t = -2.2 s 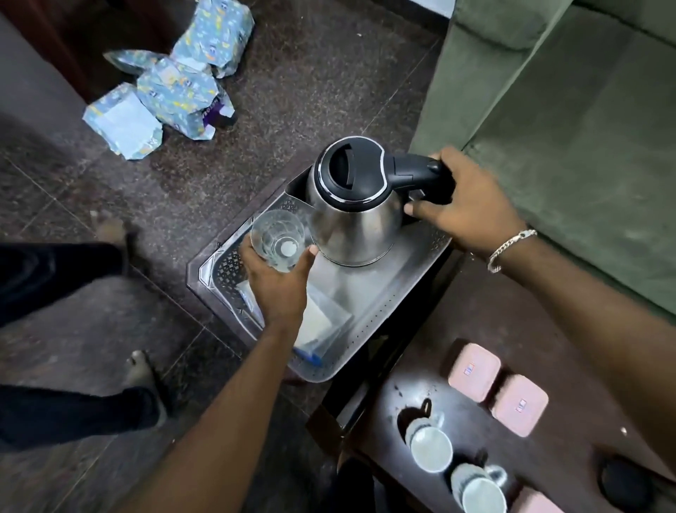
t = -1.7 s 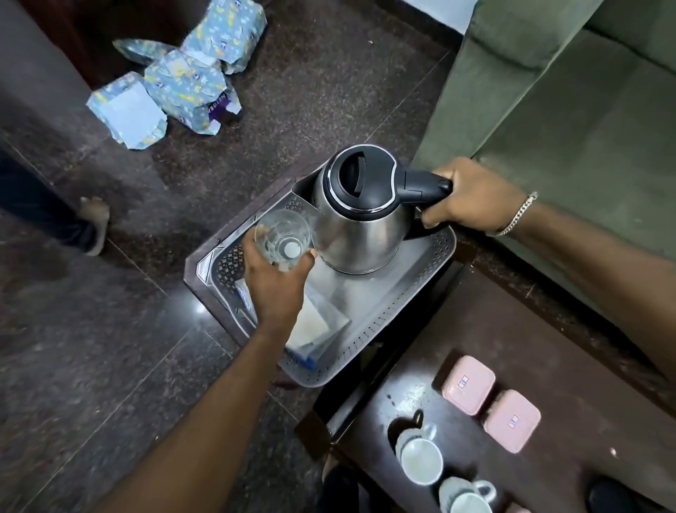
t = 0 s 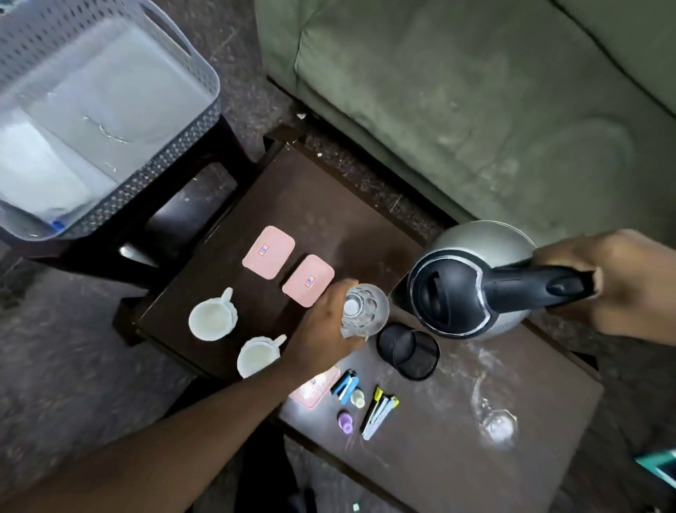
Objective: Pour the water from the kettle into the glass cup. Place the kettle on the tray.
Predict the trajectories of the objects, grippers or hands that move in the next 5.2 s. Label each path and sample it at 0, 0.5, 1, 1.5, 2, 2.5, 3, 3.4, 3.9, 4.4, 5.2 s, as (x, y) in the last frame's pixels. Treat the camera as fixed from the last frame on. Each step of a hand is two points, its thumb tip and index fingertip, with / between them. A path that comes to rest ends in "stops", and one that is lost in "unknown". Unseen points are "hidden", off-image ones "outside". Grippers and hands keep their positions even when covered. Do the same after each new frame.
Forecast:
steel kettle with black lid and handle: hidden (461, 308) (461, 318) (461, 327) (467, 329) (473, 328) (474, 320) (478, 318) (476, 314) (443, 255) outside

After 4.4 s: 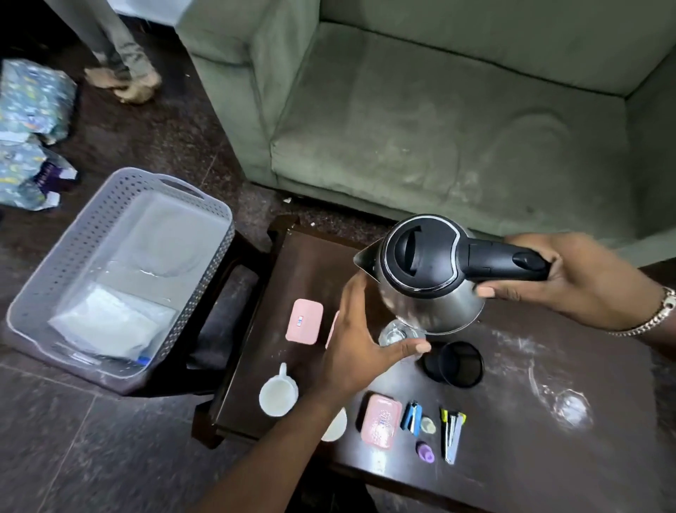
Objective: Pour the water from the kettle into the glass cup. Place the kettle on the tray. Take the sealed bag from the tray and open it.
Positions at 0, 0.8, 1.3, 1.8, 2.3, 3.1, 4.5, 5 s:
steel kettle with black lid and handle: (431, 273) (154, 182) (128, 201) (128, 213) (134, 218) stops
clear zip bag with blue seal: (111, 324) (111, 324) (111, 324) (111, 324) (114, 321) (65, 296) (349, 282) (466, 232)
left hand: (426, 341)/(371, 268) (160, 246)/(85, 178) (141, 248)/(70, 198) (142, 256)/(78, 217) (110, 315)/(68, 288) (53, 252)/(60, 294) (338, 275)/(329, 248) (407, 224)/(438, 188)
right hand: (485, 296)/(512, 276) (187, 188)/(179, 160) (148, 201)/(146, 186) (149, 210)/(161, 197) (75, 274)/(106, 249) (90, 313)/(89, 310) (361, 286)/(373, 264) (524, 253)/(504, 254)

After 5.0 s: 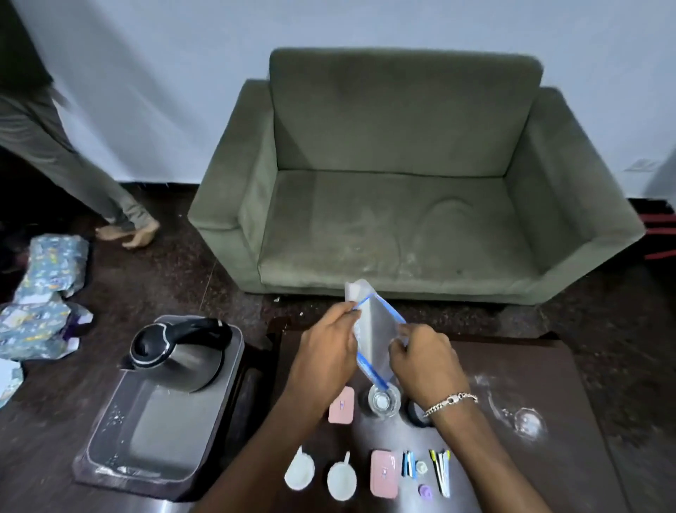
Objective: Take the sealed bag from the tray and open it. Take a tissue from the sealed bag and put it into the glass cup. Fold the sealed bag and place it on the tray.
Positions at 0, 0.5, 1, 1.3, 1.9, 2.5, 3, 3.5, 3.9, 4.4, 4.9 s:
clear zip bag with blue seal: (374, 333) (467, 321) (458, 318) (443, 332) (405, 384) (388, 368) (384, 381) (387, 378) (395, 365) (415, 357) (442, 369)
white tissue: hidden hidden hidden hidden (471, 363) (475, 384) (442, 401) (455, 408) stops
left hand: (345, 336)/(357, 313) (414, 320)/(436, 296) (409, 341)/(424, 326) (386, 348)/(398, 338) (368, 345)/(378, 339) (354, 358)/(364, 351) (352, 373)/(361, 355) (358, 373)/(362, 355) (375, 349)/(356, 317) (376, 351)/(367, 331) (406, 354)/(398, 336)
right hand: (399, 339)/(397, 338) (427, 300)/(427, 308) (424, 318)/(434, 326) (413, 362)/(399, 356) (466, 335)/(483, 349) (486, 377)/(494, 385) (459, 400)/(454, 406) (433, 375)/(446, 354) (406, 379)/(419, 390) (474, 317)/(477, 326) (399, 290)/(408, 286)

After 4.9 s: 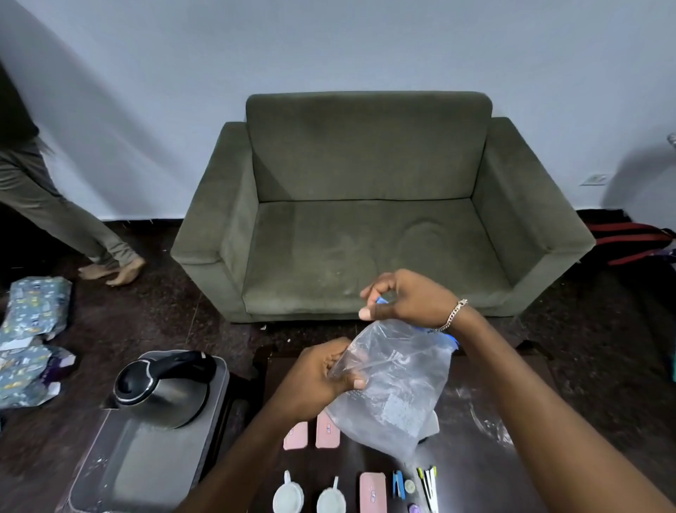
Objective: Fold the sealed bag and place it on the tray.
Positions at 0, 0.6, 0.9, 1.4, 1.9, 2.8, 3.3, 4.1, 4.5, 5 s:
clear zip bag with blue seal: (394, 383) (380, 351) (384, 372) (382, 395) (383, 405) (389, 417) (334, 428) (141, 475) (155, 479) (158, 479)
left hand: (367, 372)/(361, 356) (360, 364)/(348, 335) (357, 369)/(354, 341) (350, 392)/(353, 371) (338, 372)/(337, 390) (374, 424)/(382, 393) (310, 438)/(315, 407) (103, 488)/(111, 452) (117, 491)/(131, 458) (135, 493)/(148, 465)
right hand: (356, 314)/(366, 310) (405, 360)/(436, 318) (412, 375)/(421, 329) (423, 393)/(418, 370) (427, 389)/(424, 401) (409, 431)/(403, 405) (355, 435)/(346, 410) (155, 495)/(151, 485) (170, 511)/(173, 504) (145, 502)/(141, 493)

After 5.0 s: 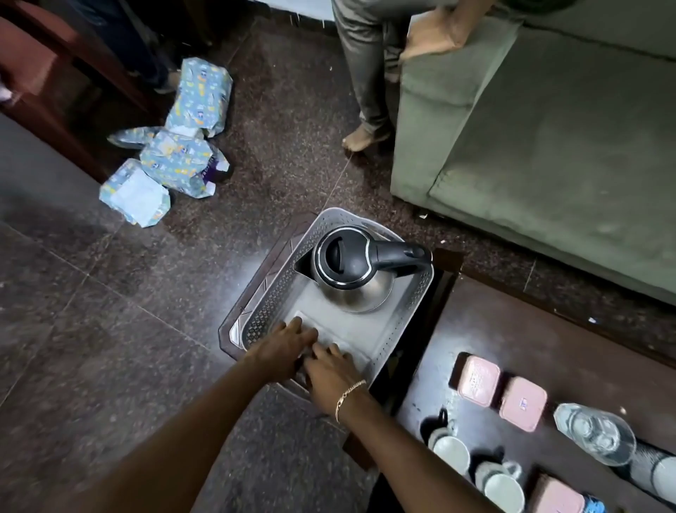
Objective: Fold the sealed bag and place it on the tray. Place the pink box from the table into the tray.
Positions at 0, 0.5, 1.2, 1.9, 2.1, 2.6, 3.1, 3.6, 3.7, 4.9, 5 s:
clear zip bag with blue seal: (315, 349) (316, 351) (303, 341) stops
pink box: (557, 497) (557, 497) (557, 497) (558, 512) (545, 502) (555, 508) (546, 480) (347, 372) (340, 368) stops
bunch of pens with yellow caps: outside outside outside outside outside outside outside (450, 412) (428, 399) (346, 359) (347, 359)
left hand: (299, 360)/(312, 336) (298, 371)/(308, 328) (360, 384)/(359, 349) outside/(587, 491) outside/(583, 493) outside/(586, 491) outside/(581, 455) (349, 411)/(365, 346) (340, 407)/(356, 342) (335, 400)/(345, 344) (333, 405)/(343, 345)
right hand: (314, 383)/(308, 367) (325, 383)/(319, 374) (443, 440)/(431, 418) outside outside outside outside (448, 424)/(471, 392) (424, 410)/(448, 379) (338, 359)/(359, 350) (338, 361)/(360, 348)

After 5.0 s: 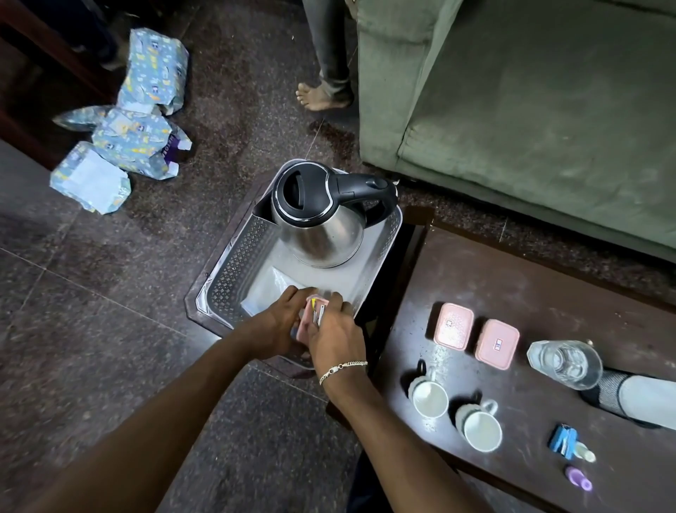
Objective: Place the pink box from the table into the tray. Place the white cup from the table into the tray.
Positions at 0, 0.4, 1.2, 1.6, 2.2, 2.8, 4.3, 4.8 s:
pink box: (454, 326) (454, 326) (456, 328) (453, 326) (253, 294) (249, 299) (235, 288) (235, 288)
pink box: (497, 344) (497, 344) (495, 342) (490, 338) (306, 297) (273, 304) (285, 309) (285, 309)
left hand: (307, 357)/(315, 298) (303, 338)/(311, 280) (445, 351)/(466, 300) (442, 347)/(464, 295) (248, 326)/(270, 270) (230, 316)/(267, 276) (431, 433)/(442, 382) (424, 416)/(438, 377)
right hand: (308, 310)/(330, 297) (351, 320)/(374, 292) (491, 369)/(513, 319) (486, 364)/(506, 315) (295, 331)/(324, 274) (269, 326)/(290, 286) (477, 450)/(482, 404) (474, 445)/(480, 402)

